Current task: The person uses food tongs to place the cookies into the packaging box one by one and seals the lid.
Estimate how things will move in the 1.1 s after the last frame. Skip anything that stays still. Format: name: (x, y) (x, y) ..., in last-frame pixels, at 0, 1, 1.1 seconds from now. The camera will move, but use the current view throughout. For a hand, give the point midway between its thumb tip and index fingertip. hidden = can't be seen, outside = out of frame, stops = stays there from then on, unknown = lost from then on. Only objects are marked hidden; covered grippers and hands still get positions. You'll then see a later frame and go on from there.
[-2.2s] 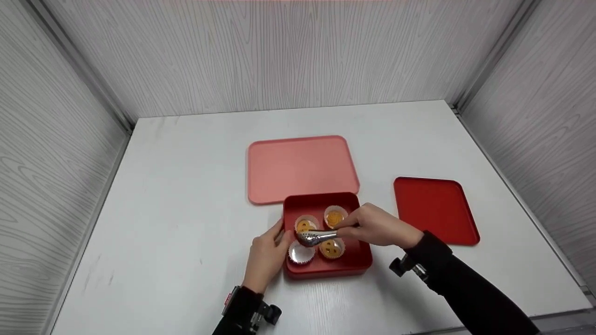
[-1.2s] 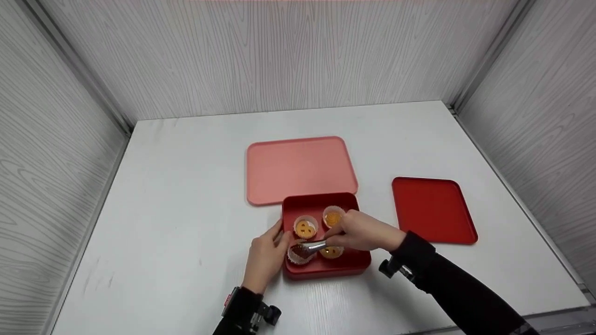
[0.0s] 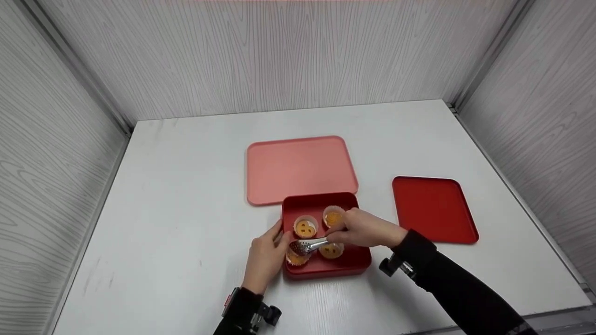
metal food tongs: (323, 242) (337, 226) (342, 224)
right hand: (324, 236) (336, 222) (342, 221)

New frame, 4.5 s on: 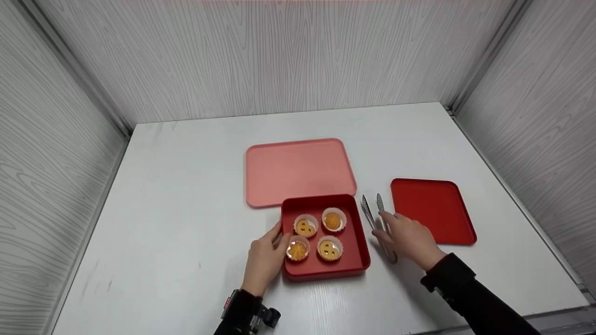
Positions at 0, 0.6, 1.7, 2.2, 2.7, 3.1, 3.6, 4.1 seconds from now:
red square box lid: (433, 211) (433, 211) (432, 212) (433, 211) (436, 202) (440, 196) (441, 189) (430, 183)
right hand: (374, 222) (408, 214) (421, 236) (422, 239) (427, 224) (433, 209) (441, 186) (439, 176)

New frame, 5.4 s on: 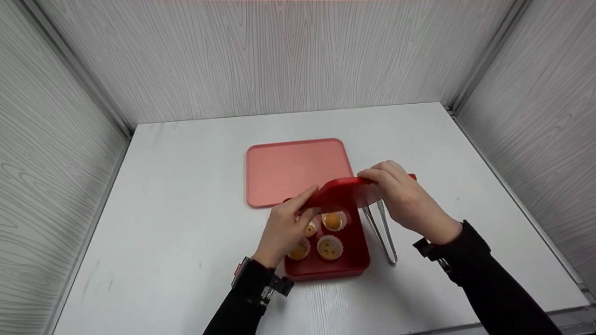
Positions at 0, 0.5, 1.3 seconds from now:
red square box lid: (357, 192) (351, 194) (339, 186)
left hand: (316, 194) (314, 204) (302, 198)
right hand: (360, 176) (358, 176) (379, 152)

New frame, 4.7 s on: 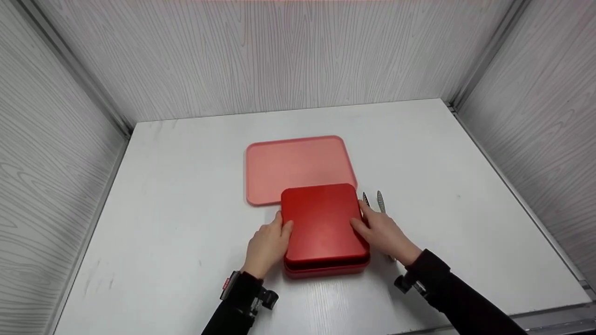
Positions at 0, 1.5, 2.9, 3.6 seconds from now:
left hand: (282, 213) (286, 223) (285, 220) (300, 224)
right hand: (350, 205) (352, 212) (353, 214) (346, 218)

